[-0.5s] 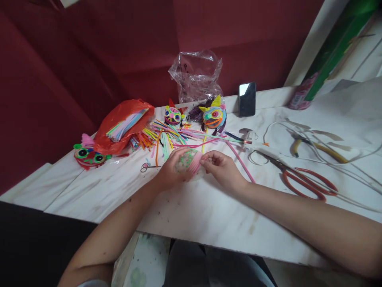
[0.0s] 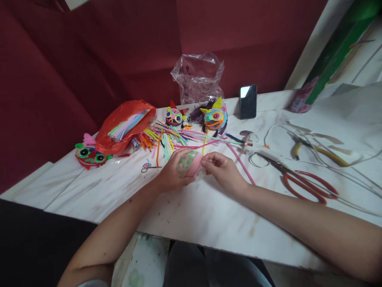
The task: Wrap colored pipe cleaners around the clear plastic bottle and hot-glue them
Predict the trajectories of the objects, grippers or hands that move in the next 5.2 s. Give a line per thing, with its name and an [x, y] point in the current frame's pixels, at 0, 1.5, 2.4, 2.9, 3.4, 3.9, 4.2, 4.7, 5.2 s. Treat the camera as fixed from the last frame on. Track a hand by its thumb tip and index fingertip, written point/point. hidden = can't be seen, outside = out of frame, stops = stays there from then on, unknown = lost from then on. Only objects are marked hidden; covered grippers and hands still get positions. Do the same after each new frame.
clear plastic bottle wrapped in pink: [191, 165] [188, 163] [189, 164] [189, 164] [189, 165] [183, 158] stops
white hot glue gun: [253, 142] [253, 142] [253, 142] [253, 142] [253, 142] [253, 142] [257, 145] [273, 135] [286, 125]
mint green pipe cleaner: hidden hidden hidden hidden hidden hidden hidden [199, 118] [287, 108]
left hand: [196, 180]/[192, 152] [195, 176]/[186, 152] [196, 178]/[188, 152] [195, 175]/[187, 153] [196, 179]/[188, 153] [187, 164]/[178, 145] [183, 160]/[179, 147] [181, 158]/[181, 148] [183, 162]/[177, 145]
right hand: [200, 161]/[203, 163] [197, 168]/[201, 165] [198, 171]/[198, 172] [202, 168]/[200, 176] [207, 157]/[209, 167] [261, 138]/[262, 136] [261, 155]/[261, 153] [267, 143]/[268, 146] [285, 129]/[269, 132]

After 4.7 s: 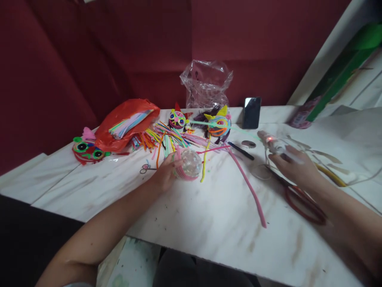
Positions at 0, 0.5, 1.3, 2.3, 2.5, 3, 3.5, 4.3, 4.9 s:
white hot glue gun: [279, 148] [299, 139] [255, 163] [237, 199] [238, 199] [237, 198] [240, 196] stops
mint green pipe cleaner: [204, 124] [292, 123] [235, 152] stops
left hand: [185, 162]/[184, 152] [187, 167]/[181, 148] [194, 179]/[188, 152] stops
right hand: [271, 155]/[272, 158] [291, 143]/[275, 145] [252, 174]/[245, 175] [242, 203]/[235, 202] [244, 206]/[238, 206] [242, 204]/[235, 204] [242, 201]/[239, 205] unknown

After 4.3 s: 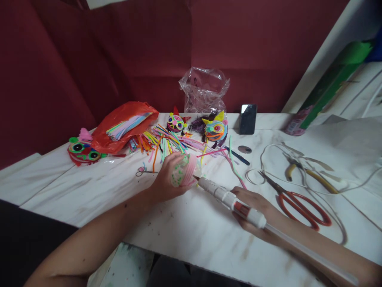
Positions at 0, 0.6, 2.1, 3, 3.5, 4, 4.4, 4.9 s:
white hot glue gun: [232, 200] [233, 200] [236, 200] [269, 161] [254, 162] stops

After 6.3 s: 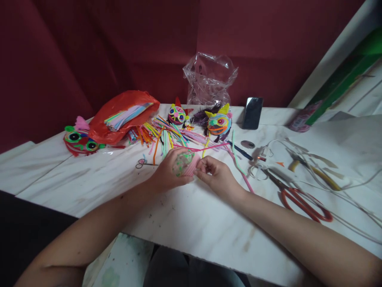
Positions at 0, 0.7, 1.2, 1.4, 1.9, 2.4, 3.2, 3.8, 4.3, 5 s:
clear plastic bottle wrapped in pink: [187, 165] [184, 161] [182, 158] [183, 159] [184, 160] stops
white hot glue gun: [264, 156] [265, 158] [265, 158] [265, 159] [259, 160] [233, 182] [233, 182] [236, 181] [237, 182] [240, 182]
left hand: [192, 178]/[187, 151] [189, 169]/[182, 147] [189, 164]/[180, 145] [189, 164]/[180, 144] [191, 171]/[181, 148] unknown
right hand: [195, 171]/[200, 171] [245, 128]/[239, 130] [271, 167]/[270, 164] [271, 165]/[271, 161] [253, 170]/[242, 168] [233, 192]/[239, 199] stops

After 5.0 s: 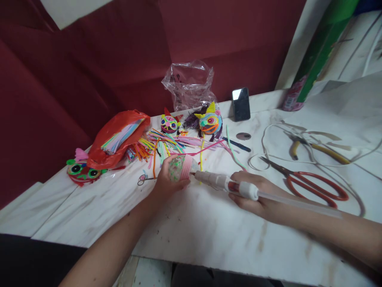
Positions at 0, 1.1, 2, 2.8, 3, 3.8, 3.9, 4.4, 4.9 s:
white hot glue gun: [227, 184] [280, 131] [275, 138] [269, 138] stops
long pink pipe cleaner: [232, 157] [232, 157] [232, 157] [240, 162] [236, 151] [180, 163] [185, 161] [183, 168] [179, 170]
left hand: [190, 180]/[177, 157] [184, 172]/[173, 154] [180, 171]/[172, 156] [183, 175]/[175, 158] [184, 178]/[176, 158] [183, 177]/[177, 158] [183, 178]/[177, 158] [184, 182]/[180, 160] [185, 183]/[181, 161]
right hand: [231, 191]/[239, 197] [284, 135]/[285, 132] [281, 141]/[286, 138] [224, 135]/[224, 140] [220, 128]/[220, 129] [189, 161]/[189, 165] [195, 156]/[194, 161] [188, 169]/[190, 170] [187, 170]/[188, 175]

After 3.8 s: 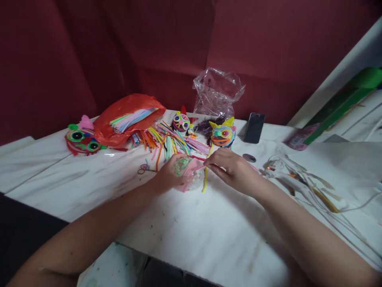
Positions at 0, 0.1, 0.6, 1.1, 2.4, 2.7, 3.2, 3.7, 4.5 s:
long pink pipe cleaner: [202, 165] [205, 164] [202, 171] [201, 172] [240, 166] [230, 163] [224, 161] [222, 160] [197, 157]
left hand: [193, 179]/[188, 158] [193, 179]/[187, 158] [193, 184]/[191, 161] [194, 185]/[192, 162] [193, 186]/[192, 163] [193, 183]/[190, 161] [191, 182]/[188, 161] [192, 182]/[188, 160] [188, 171]/[184, 156]
right hand: [208, 166]/[205, 170] [213, 163]/[209, 166] [205, 173]/[204, 174] [206, 174]/[203, 179] [204, 176]/[199, 182] [201, 176]/[197, 177] [201, 170]/[200, 171] [202, 170]/[202, 173] [196, 178]/[202, 173]

